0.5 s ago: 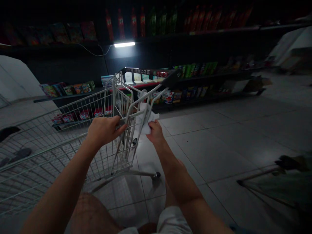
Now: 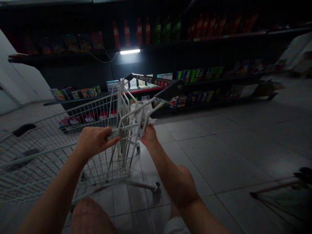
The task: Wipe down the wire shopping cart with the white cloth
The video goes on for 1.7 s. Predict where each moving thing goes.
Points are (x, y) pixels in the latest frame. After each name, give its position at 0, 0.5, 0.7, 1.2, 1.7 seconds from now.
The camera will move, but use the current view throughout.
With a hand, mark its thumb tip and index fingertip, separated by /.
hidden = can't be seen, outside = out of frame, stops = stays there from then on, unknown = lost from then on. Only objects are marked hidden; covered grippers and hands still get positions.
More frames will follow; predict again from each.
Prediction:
wire shopping cart: (85, 143) (81, 142) (76, 146) (81, 147) (77, 142)
white cloth: hidden (137, 135) (129, 143) (120, 161) (112, 178)
left hand: (120, 139)/(105, 141) (107, 144)/(98, 143) (127, 126)/(121, 114) (142, 116)/(130, 111) (125, 123)/(114, 125)

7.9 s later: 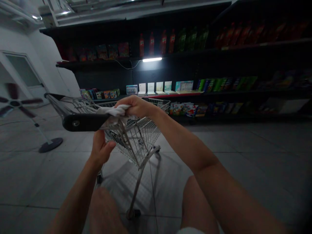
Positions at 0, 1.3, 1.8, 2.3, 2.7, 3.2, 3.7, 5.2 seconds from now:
wire shopping cart: (129, 130) (144, 132) (147, 134) (150, 133) (148, 132) (147, 133) (145, 136) (133, 132)
white cloth: (115, 112) (125, 126) (140, 158) (139, 143) (138, 124) (148, 123) (110, 107) hidden
left hand: (112, 143)/(111, 123) (91, 119)/(105, 119) (84, 120)/(101, 120) (86, 120)/(100, 118) (88, 121)/(102, 118) (64, 124)/(91, 121) (71, 126)/(75, 124) (56, 129)/(66, 133)
right hand: (124, 113)/(116, 114) (123, 139)/(115, 138) (139, 162)/(133, 163) unknown

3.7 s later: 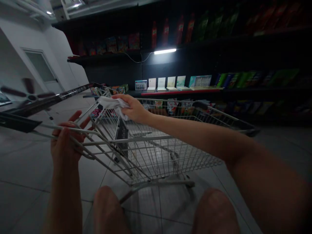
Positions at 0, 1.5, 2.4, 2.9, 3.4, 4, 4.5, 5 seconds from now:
wire shopping cart: (154, 142) (140, 136) (139, 134) (138, 132) (139, 131) (138, 134) (140, 133) (135, 132)
white cloth: (115, 105) hidden (111, 105) (109, 111) (102, 96) (101, 106) (146, 106) (134, 126)
left hand: (67, 128)/(74, 125) (51, 130)/(64, 135) unknown

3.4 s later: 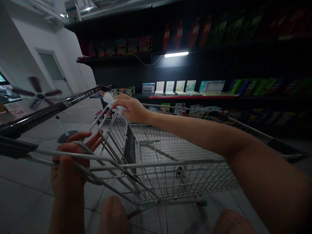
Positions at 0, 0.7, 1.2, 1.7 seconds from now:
white cloth: (113, 103) (112, 114) (164, 117) (146, 138)
left hand: (61, 156)/(79, 152) (66, 154)/(82, 149) (73, 152)/(83, 150) (73, 151)/(84, 152)
right hand: (121, 114)/(110, 116) (129, 114)/(118, 118) (177, 115)/(171, 120) (152, 135)/(149, 140)

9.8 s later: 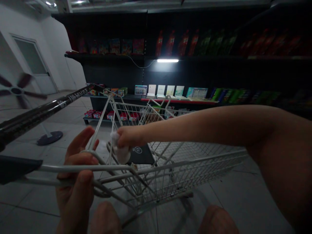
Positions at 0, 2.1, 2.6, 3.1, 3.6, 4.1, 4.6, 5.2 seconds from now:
wire shopping cart: (158, 156) (179, 167) (179, 169) (178, 165) (180, 165) (175, 165) (171, 161) (176, 166)
white cloth: hidden (157, 119) (114, 127) (131, 140) (150, 154) (157, 160) (154, 149) (162, 163)
left hand: (91, 166)/(96, 164) (89, 164)/(95, 163) (86, 168)/(93, 166) (90, 167)/(94, 163) (89, 160)/(92, 158) (85, 152)/(87, 148) (75, 146)/(73, 140) (156, 149)/(146, 146)

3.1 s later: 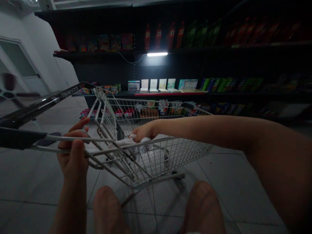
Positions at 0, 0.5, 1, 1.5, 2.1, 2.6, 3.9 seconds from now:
wire shopping cart: (149, 138) (152, 139) (151, 141) (151, 141) (153, 143) (154, 140) (153, 143)
white cloth: (118, 127) (135, 137) (142, 143) (139, 134) (146, 144) (162, 142) (148, 154)
left hand: (81, 139)/(86, 139) (81, 136)/(84, 137) (78, 132)/(81, 131) (71, 129)/(69, 128) (134, 130)/(129, 129) (158, 140)/(144, 142) (139, 155)/(140, 145)

